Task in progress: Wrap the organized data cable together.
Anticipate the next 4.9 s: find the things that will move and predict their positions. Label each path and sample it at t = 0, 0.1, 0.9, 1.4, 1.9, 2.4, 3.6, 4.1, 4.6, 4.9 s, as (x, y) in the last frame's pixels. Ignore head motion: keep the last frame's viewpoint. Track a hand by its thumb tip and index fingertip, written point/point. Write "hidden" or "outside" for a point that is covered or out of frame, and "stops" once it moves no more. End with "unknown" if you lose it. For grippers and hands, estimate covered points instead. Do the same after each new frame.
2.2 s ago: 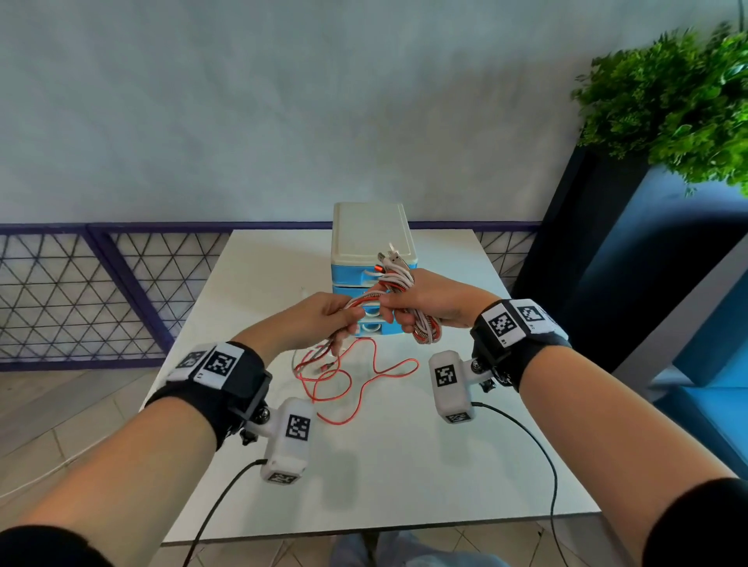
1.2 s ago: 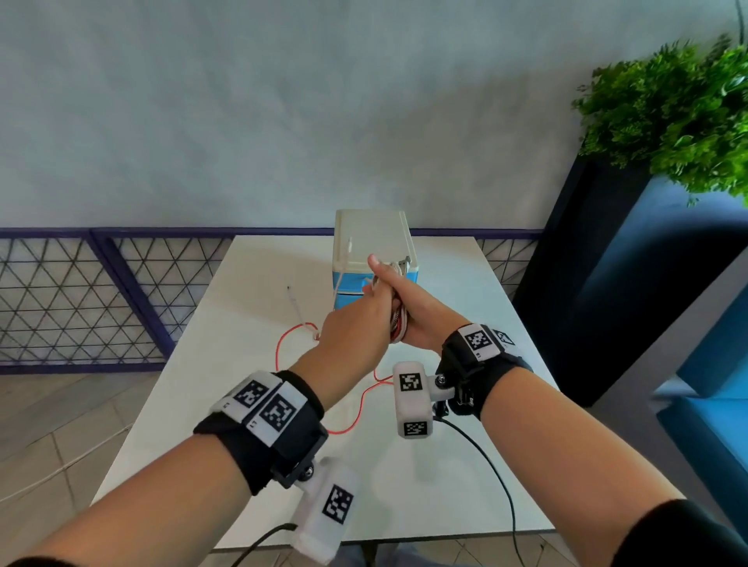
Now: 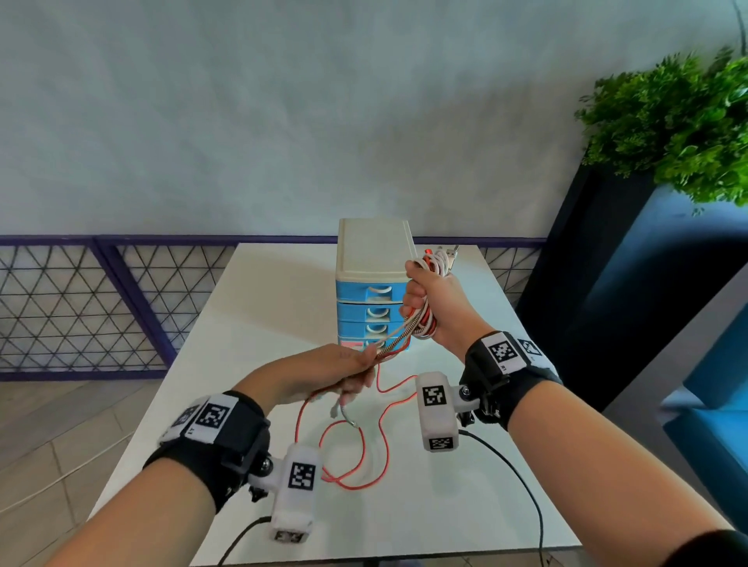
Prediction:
bundle of red and white data cables: (428, 298) (433, 297) (399, 334) (411, 330) (418, 323) (407, 313) (414, 318) (426, 322) (409, 324) (410, 324)
left hand: (380, 344)/(369, 386) (368, 342)/(377, 382) (382, 340)/(368, 299) (364, 305)/(344, 259) (341, 298)/(355, 320) (401, 315)/(396, 321) (374, 331)/(371, 324) (363, 298)/(359, 327) (408, 313)/(414, 327) (402, 312)/(399, 333)
right hand: (405, 267)/(417, 276) (411, 267)/(423, 276) (369, 310)/(355, 322) (375, 316)/(376, 322) (395, 296)/(393, 305) (379, 289)/(376, 296) (388, 300)/(380, 306) (399, 308)/(405, 316) (387, 280)/(376, 322) (382, 301)/(386, 315)

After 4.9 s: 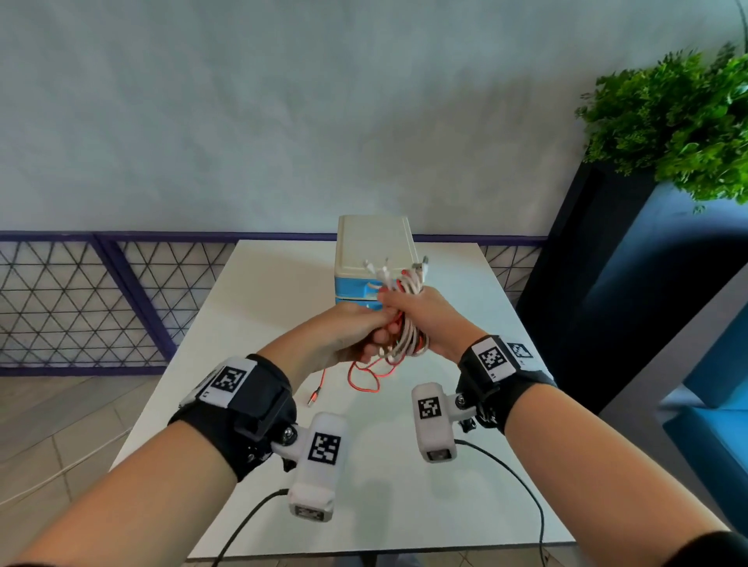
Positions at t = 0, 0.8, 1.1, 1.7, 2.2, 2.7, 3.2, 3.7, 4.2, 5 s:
bundle of red and white data cables: (407, 318) (405, 327) (423, 326) (409, 328) (452, 293) (422, 315) (443, 323) (416, 326) (444, 291) (421, 326)
left hand: (399, 306)/(396, 327) (389, 338)/(373, 303) (363, 313)/(348, 338) (418, 325)/(414, 339) (377, 374)/(382, 395) (383, 304)/(382, 311) (366, 302)/(360, 329) (415, 322)/(411, 333) (361, 374)/(358, 393) (372, 331)/(379, 342)
right hand: (380, 295)/(383, 310) (375, 316)/(373, 319) (396, 313)/(399, 321) (391, 278)/(375, 308) (434, 276)/(438, 273) (403, 306)/(402, 306) (425, 309)/(426, 311) (381, 292)/(372, 300) (425, 276)/(428, 277) (400, 304)/(405, 306)

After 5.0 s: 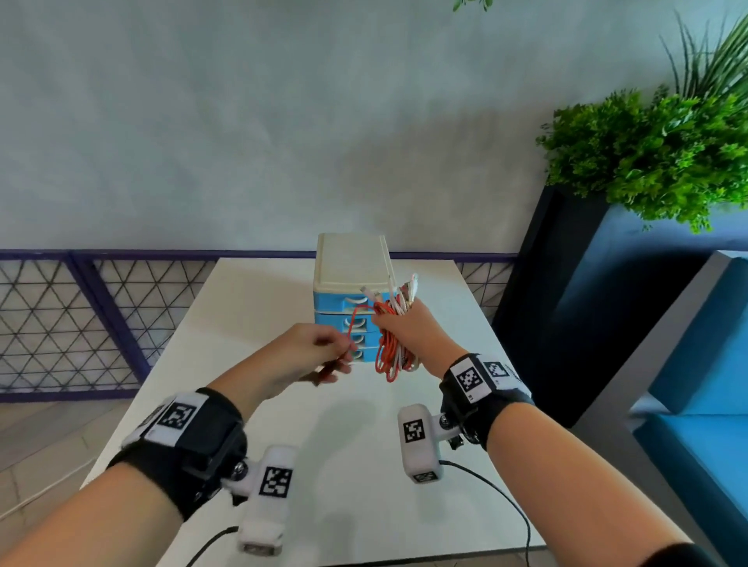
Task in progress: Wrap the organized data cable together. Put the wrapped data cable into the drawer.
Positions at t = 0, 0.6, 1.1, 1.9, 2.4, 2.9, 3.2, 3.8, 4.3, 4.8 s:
bundle of red and white data cables: (395, 337) (388, 340) (374, 372) (351, 360) (351, 318) (352, 329) (378, 277) (348, 308) (350, 305) (356, 312)
left hand: (348, 342)/(355, 352) (357, 330)/(362, 336) (348, 353)/(366, 325) (343, 380)/(349, 361) (323, 283)/(342, 281) (331, 304)/(343, 286) (335, 335)/(344, 290) (337, 294)/(348, 293) (342, 296)/(342, 299) (342, 293)/(338, 302)
right hand: (375, 316)/(380, 318) (366, 331)/(369, 332) (342, 373)/(341, 376) (360, 364)/(358, 345) (359, 332)/(356, 303) (363, 349)/(358, 328) (384, 306)/(385, 291) (358, 319)/(364, 312) (334, 317)/(374, 303) (365, 333)/(363, 315)

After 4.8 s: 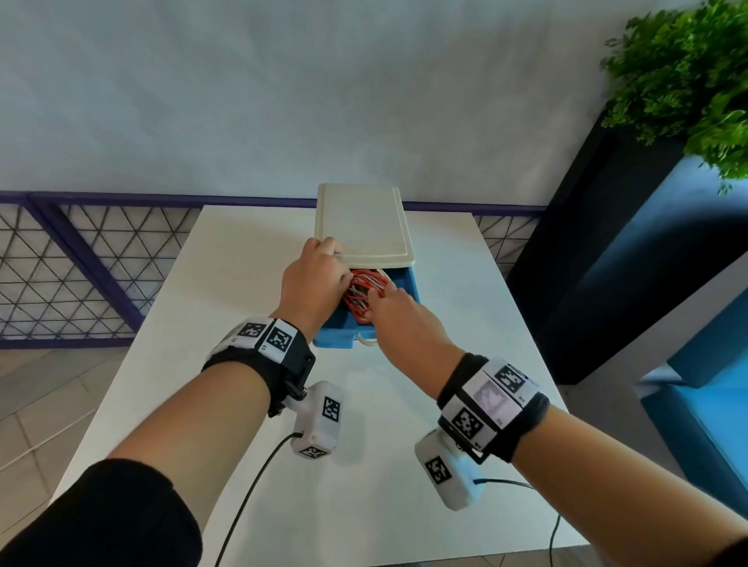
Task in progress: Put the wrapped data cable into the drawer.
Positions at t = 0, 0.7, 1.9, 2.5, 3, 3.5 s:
bundle of red and white data cables: (366, 293) (363, 288) (356, 283) (358, 278) (354, 278) (350, 272)
blue plastic drawer with white handle: (362, 313) (362, 313) (361, 299) (365, 284) (361, 288) (346, 275)
left hand: (349, 270)/(343, 279) (340, 283)/(335, 281) (351, 320)/(346, 256) (348, 302)/(346, 263) (344, 293)/(342, 266) (340, 283)/(341, 262)
right hand: (378, 322)/(374, 298) (375, 314)/(370, 294) (360, 301)/(365, 284) (357, 293)/(364, 288) (379, 283)/(373, 272) (358, 279)/(354, 272)

